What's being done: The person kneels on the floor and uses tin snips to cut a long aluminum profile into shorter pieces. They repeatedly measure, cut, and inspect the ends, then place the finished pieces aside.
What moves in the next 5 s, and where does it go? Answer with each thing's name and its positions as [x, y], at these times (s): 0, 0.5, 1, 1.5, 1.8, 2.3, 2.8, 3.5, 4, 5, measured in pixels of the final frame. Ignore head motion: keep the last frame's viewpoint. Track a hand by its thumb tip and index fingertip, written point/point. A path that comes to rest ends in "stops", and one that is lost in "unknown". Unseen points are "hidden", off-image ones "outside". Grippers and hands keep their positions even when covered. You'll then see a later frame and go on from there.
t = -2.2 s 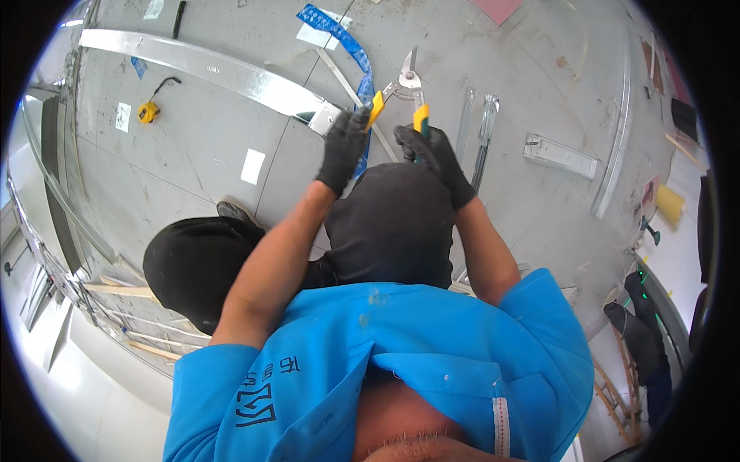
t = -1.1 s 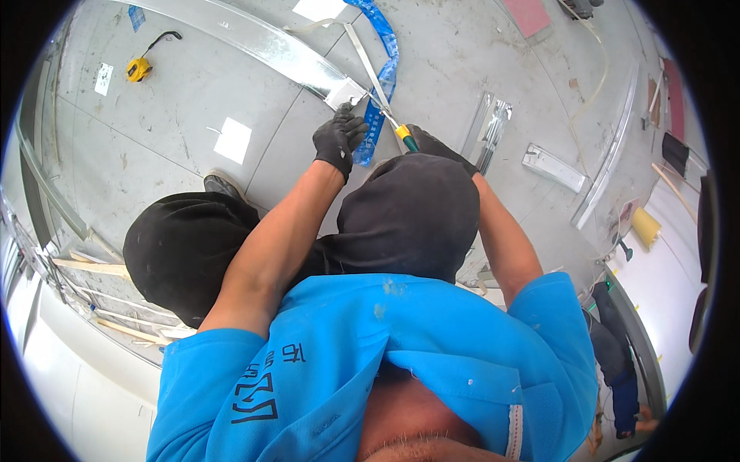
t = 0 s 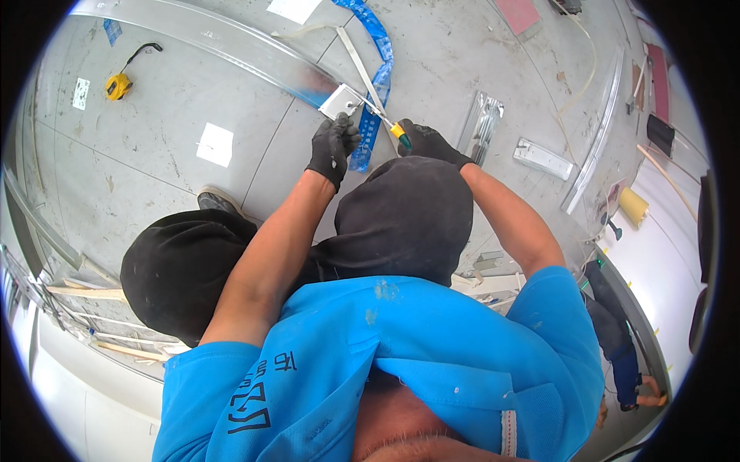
yellow and green tin snips: [393, 126] [395, 127] [393, 128] [387, 126] [388, 129] [387, 116] [388, 115] [384, 122] [381, 123] [386, 110]
left hand: [341, 112]/[346, 119] [396, 140]/[396, 126] [400, 139]/[399, 128] [390, 138]/[391, 126] [388, 134]/[390, 123] [340, 107]/[349, 110] [340, 108]/[349, 114] [399, 159]/[404, 150] [394, 147]/[397, 143] [342, 109]/[352, 114]
right hand: [399, 149]/[397, 122] [401, 152]/[401, 130] [404, 150]/[397, 124] [398, 151]/[401, 124] [391, 157]/[392, 128] [392, 146]/[391, 113] [392, 138]/[390, 120] [385, 141]/[395, 129] [382, 141]/[384, 125] [391, 136]/[389, 127]

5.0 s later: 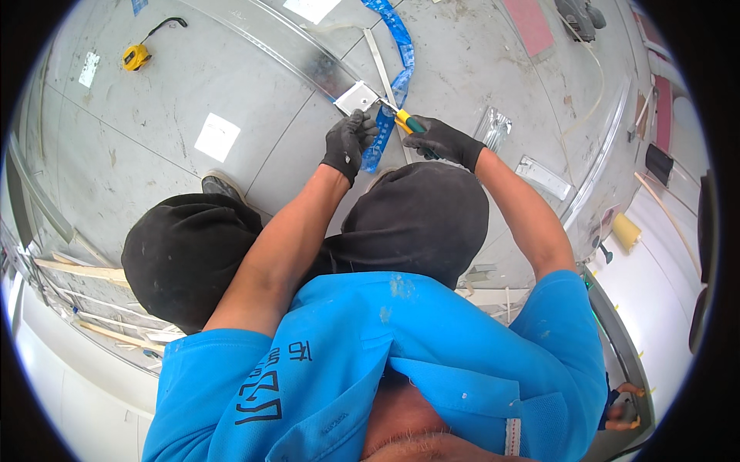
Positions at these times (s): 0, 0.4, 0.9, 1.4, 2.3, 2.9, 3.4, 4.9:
yellow and green tin snips: [400, 115] [399, 116] [399, 116] [399, 119] [404, 132] [409, 150] [427, 112] [351, 128]
long silver metal channel profile: [243, 17] [242, 19] [242, 20] [245, 17] [244, 10] [250, 4] [260, 7] [249, 2]
left hand: [357, 109]/[365, 115] [355, 110]/[363, 116] [352, 111]/[361, 118] [353, 113]/[360, 118] [361, 86]/[356, 74] [335, 61]/[336, 62] [404, 120]/[395, 121] [344, 67]/[332, 69]
right hand: [403, 141]/[400, 132] [400, 135]/[409, 137] [401, 136]/[407, 134] [400, 134]/[406, 127] [408, 147]/[413, 140] [403, 159]/[409, 157] [419, 120]/[410, 130] [361, 127]/[333, 133]

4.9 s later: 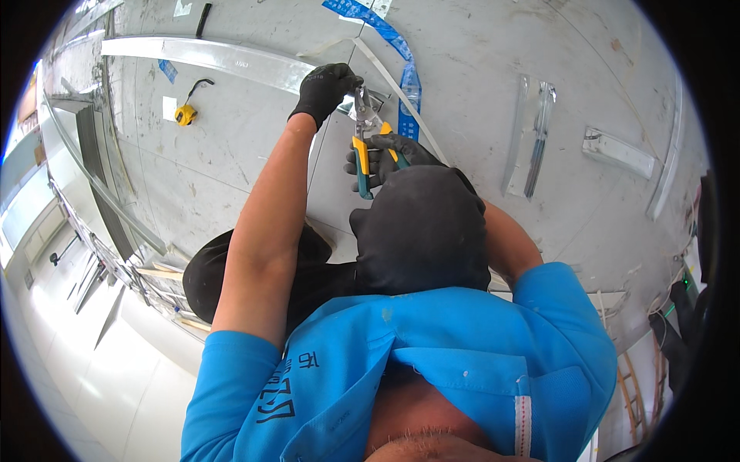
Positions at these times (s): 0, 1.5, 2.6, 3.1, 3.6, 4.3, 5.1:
yellow and green tin snips: [370, 136] [379, 130] [406, 71] [423, 67] [427, 69] [323, 77] [318, 79]
long silver metal channel profile: [237, 60] [236, 59] [241, 53] [233, 50] [228, 57] [165, 109] [159, 133]
left hand: [357, 79]/[350, 83] [352, 76]/[354, 78] [359, 78]/[359, 88] [335, 67]/[347, 57] [332, 66]/[348, 51] [208, 153]/[284, 97] [284, 164]/[284, 159]
right hand: [377, 134]/[357, 144] [381, 127]/[366, 140] [391, 87]/[406, 74] [395, 82]/[404, 70] [400, 85]/[409, 71] [304, 107]/[306, 50] [324, 130]/[306, 66]

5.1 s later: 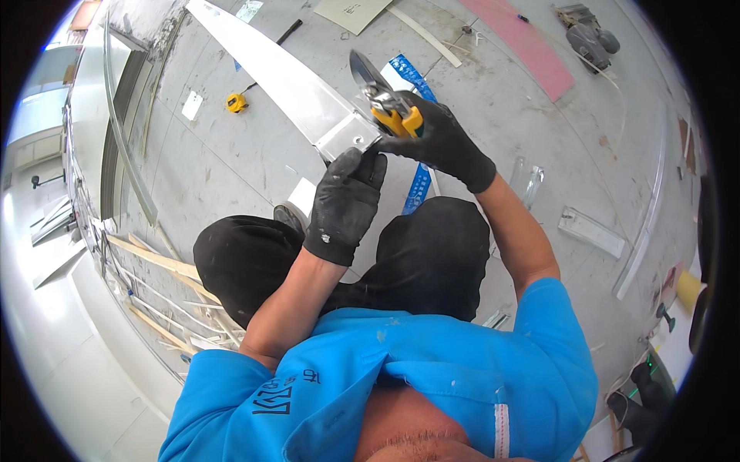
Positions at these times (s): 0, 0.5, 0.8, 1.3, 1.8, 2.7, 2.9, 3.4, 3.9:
yellow and green tin snips: [391, 107] [295, 112] [287, 115] [345, 98] [460, 144] [449, 148] [458, 155] [446, 155] [436, 147]
long silver metal channel profile: [280, 76] [258, 115] [260, 116] [287, 100] [310, 84] [323, 77] [323, 77] [319, 74] [316, 74]
left hand: [342, 158]/[345, 153] [294, 219]/[315, 206] [279, 211]/[329, 192] [323, 156]/[336, 157] [370, 145]/[367, 153] [425, 175]/[425, 177] [422, 179]/[410, 179] [413, 154]/[402, 121] [418, 155]/[410, 125]
right hand: [381, 145]/[385, 96] [307, 110]/[293, 117] [309, 123]/[302, 123] [343, 107]/[337, 106] [446, 152]/[441, 148] [441, 186]/[430, 174] [450, 189]/[444, 177] [459, 187]/[466, 186] [462, 180]/[467, 177]

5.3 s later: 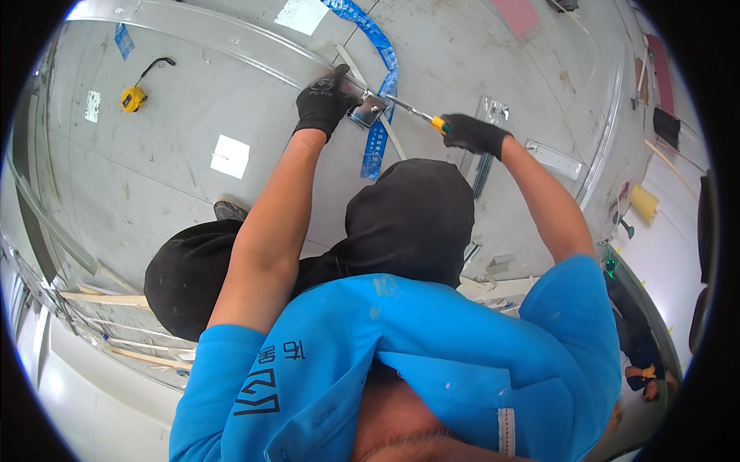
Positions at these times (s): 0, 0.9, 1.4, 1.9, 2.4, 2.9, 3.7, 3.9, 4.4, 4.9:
yellow and green tin snips: [434, 120] [475, 178] [475, 178] [475, 178] [475, 178] [475, 178] [407, 142] [402, 150] [421, 165] [621, 190]
long silver metal channel profile: [225, 35] [247, 33] [257, 19] [265, 10] [253, 6] outside outside outside outside outside
left hand: [357, 102]/[344, 70] [302, 63]/[319, 58] [305, 43]/[324, 38] [329, 32]/[343, 28] [316, 22]/[326, 20] [319, 15]/[335, 14] outside outside outside outside
right hand: [443, 135]/[442, 126] [378, 103]/[366, 105] [388, 95]/[368, 86] [399, 86]/[381, 72] [390, 94]/[370, 73] [378, 86]/[371, 62] [397, 152]/[408, 139] [395, 163]/[404, 152] [405, 172]/[418, 159] [521, 89]/[576, 87]

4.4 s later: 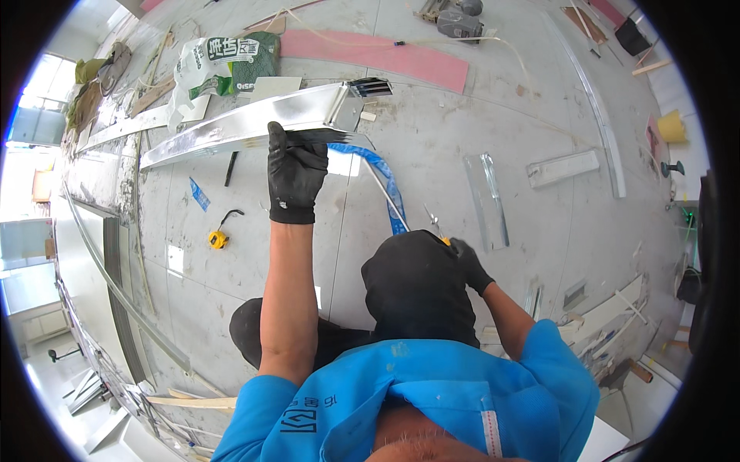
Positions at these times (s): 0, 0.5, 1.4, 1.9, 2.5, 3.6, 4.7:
yellow and green tin snips: [445, 239] [481, 121] [399, 137] [440, 194] hidden [433, 220] [433, 220]
long silver metal channel profile: [251, 124] [252, 116] [251, 125] [254, 130] [270, 139] [275, 150] [278, 157]
left hand: [266, 123]/[284, 125] [266, 122]/[281, 118] [266, 134]/[279, 138] [277, 131]/[307, 113] [306, 149]/[327, 142] [324, 159]/[342, 157] [335, 177]/[352, 151]
right hand: [441, 253]/[447, 238] [409, 135]/[436, 99] [387, 148]/[412, 119] [433, 199]/[446, 182] [376, 128]/[353, 124] [397, 125]/[404, 113] [423, 150]/[420, 130]

